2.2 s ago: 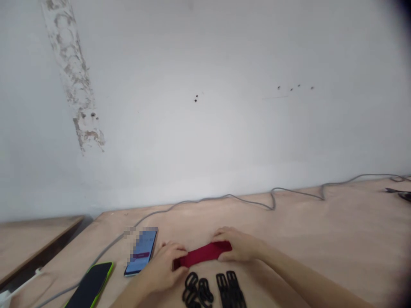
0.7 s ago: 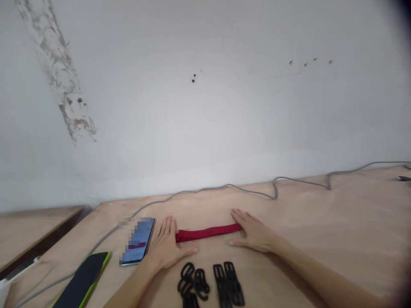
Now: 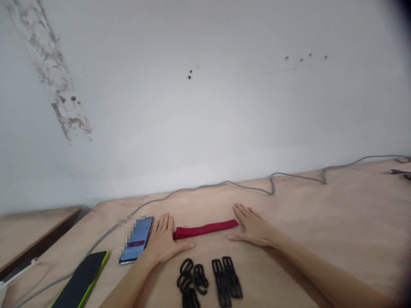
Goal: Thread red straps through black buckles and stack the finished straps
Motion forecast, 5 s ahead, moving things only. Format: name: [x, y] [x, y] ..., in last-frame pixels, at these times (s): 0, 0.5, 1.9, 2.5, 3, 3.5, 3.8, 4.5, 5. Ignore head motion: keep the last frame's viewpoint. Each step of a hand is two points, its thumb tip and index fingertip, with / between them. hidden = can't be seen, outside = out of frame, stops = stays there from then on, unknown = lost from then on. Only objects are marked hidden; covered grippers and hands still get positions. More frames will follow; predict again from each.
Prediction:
red strap: hidden hidden hidden [184, 245] [180, 244] [180, 244] [187, 247] [195, 244] [196, 250]
black slider buckle: hidden hidden hidden hidden [226, 264] [209, 237] [201, 245] [198, 245] [204, 253]
left hand: [191, 244]/[172, 216] [187, 245]/[174, 218] [186, 234]/[188, 230] [206, 250]/[210, 241] [198, 246]/[201, 238] [197, 248]/[199, 240] [202, 252]/[203, 236] [199, 251]/[197, 248] [203, 258]/[198, 260]
right hand: [229, 236]/[232, 207] [233, 239]/[230, 211] [230, 229]/[225, 224] [210, 241]/[208, 238] outside/[222, 292] [208, 230]/[206, 234] [204, 238]/[204, 241] [211, 252]/[210, 252] [206, 250]/[202, 252]

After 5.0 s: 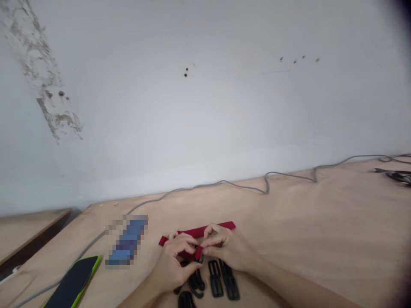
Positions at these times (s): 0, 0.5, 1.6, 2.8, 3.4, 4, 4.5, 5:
red strap: [192, 252] [195, 252] [219, 246] [212, 244] [205, 245] [202, 244] [194, 246] [189, 243]
black slider buckle: [200, 255] [196, 250] [228, 242] hidden [199, 247] [201, 244] [192, 245] [192, 239]
black loop buckle: hidden hidden [182, 262] [189, 242] [192, 248] [194, 249] [184, 259] [184, 258]
left hand: [199, 260]/[195, 263] [197, 255]/[193, 258] [180, 269]/[186, 265] [190, 246]/[189, 242] [176, 229]/[179, 240] [191, 243]/[185, 241] [190, 244]/[179, 244] [193, 253]/[193, 234]
right hand: [203, 252]/[198, 254] [200, 247]/[193, 246] [231, 228]/[226, 225] [197, 252]/[186, 235] [202, 258]/[199, 246] [202, 254]/[196, 244] [191, 256]/[187, 243] [194, 244]/[197, 247]

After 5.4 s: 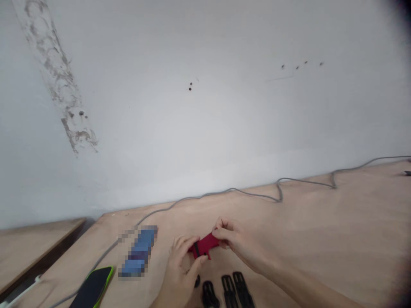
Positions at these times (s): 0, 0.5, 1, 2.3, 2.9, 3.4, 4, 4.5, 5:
red strap: [205, 245] [210, 264] [202, 252] [207, 222] [209, 226] stops
red strap: hidden hidden hidden hidden hidden [210, 250] [188, 256] [186, 260] [188, 260]
black slider buckle: [196, 250] [204, 252] [199, 242] [202, 223] [201, 227] stops
black slider buckle: hidden hidden hidden hidden hidden hidden hidden [240, 290] [221, 251]
black loop buckle: [198, 269] [199, 267] hidden [194, 226] [195, 230] stops
left hand: [202, 254]/[200, 240] [202, 250]/[208, 244] [202, 248]/[197, 239] [198, 230]/[200, 231] [194, 250]/[196, 246] [184, 254]/[185, 257] [209, 259]/[212, 252] [205, 259]/[210, 248] [207, 262]/[212, 251]
right hand: [213, 232]/[218, 233] [203, 242]/[210, 246] [206, 242]/[202, 241] [215, 227]/[211, 226] [227, 245]/[221, 238] [239, 246]/[234, 244] [223, 262]/[223, 254] outside/[232, 297] [219, 243]/[215, 247]

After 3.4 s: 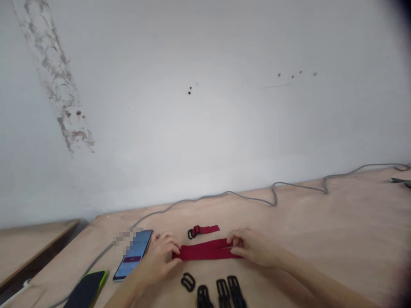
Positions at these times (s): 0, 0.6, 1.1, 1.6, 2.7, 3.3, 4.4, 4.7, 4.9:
red strap: [205, 254] [184, 260] [182, 264] [183, 264] [198, 264] [203, 264] [207, 265] [212, 257] [215, 261]
black slider buckle: hidden hidden [235, 295] [217, 255] [203, 261] [209, 264] [206, 261] [205, 260] [224, 258]
left hand: [180, 258]/[181, 261] [204, 263]/[208, 256] [200, 264]/[206, 251] [202, 266]/[208, 255] [207, 267]/[201, 278] [214, 269]/[209, 284] [207, 271]/[210, 260] [199, 267]/[203, 255] [189, 271]/[193, 258]
right hand: [234, 250]/[229, 248] [219, 266]/[218, 258] outside/[226, 302] [215, 247]/[210, 251] [218, 265]/[216, 263] [214, 264]/[207, 271] [210, 268]/[213, 267] [224, 252]/[230, 255] [241, 247]/[244, 248]

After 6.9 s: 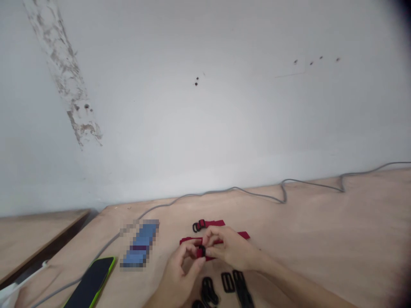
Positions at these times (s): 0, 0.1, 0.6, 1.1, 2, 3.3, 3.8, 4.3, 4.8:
red strap: [212, 252] [213, 254] [209, 260] [210, 260] [201, 267] [202, 247] [213, 261] [211, 268] [201, 260]
black slider buckle: hidden hidden [208, 262] [207, 262] [204, 263] [194, 252] [206, 255] [199, 252] [196, 240]
black loop buckle: [203, 252] [201, 256] [198, 274] [201, 275] [201, 282] hidden hidden [197, 269] [191, 258]
left hand: [202, 260]/[203, 258] [197, 252]/[200, 262] [198, 252]/[198, 253] [201, 256]/[197, 243] [200, 258]/[189, 244] [201, 256]/[205, 243] [209, 265]/[212, 247] [206, 261]/[213, 251] [197, 243]/[199, 235]
right hand: [208, 254]/[203, 250] [209, 257]/[199, 247] [211, 277]/[204, 262] unknown

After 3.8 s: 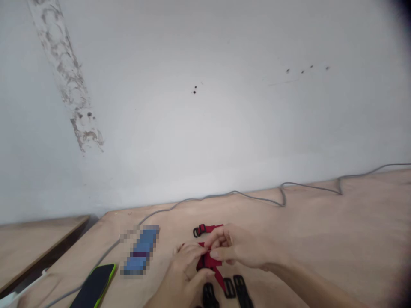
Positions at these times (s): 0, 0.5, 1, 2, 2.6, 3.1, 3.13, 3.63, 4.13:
stack of red straps: [205, 244] [205, 244] [205, 244] [205, 244] [205, 244] [205, 224] [205, 225] [209, 235] [213, 239]
red strap: [213, 265] [211, 271] [202, 264] [212, 253] [210, 228] stops
red strap: hidden hidden hidden hidden hidden hidden hidden [212, 249] [210, 260]
black slider buckle: [207, 259] [200, 255] [197, 244] [207, 252] [201, 229] stops
black loop buckle: hidden [197, 273] [192, 262] [201, 255] [195, 233] stops
left hand: [209, 270]/[212, 251] [206, 264]/[214, 255] [197, 247]/[200, 240] [202, 262]/[206, 244] [192, 240]/[196, 226] [192, 253]/[193, 250] [192, 253]/[193, 250] [192, 256]/[193, 251] [207, 272]/[211, 254]
right hand: [211, 261]/[206, 252] [204, 254]/[209, 256] [202, 241]/[200, 248] [217, 260]/[217, 255] [218, 232]/[214, 231] [229, 247]/[225, 243] [229, 247]/[226, 243] [230, 250]/[226, 246] [224, 258]/[218, 250]

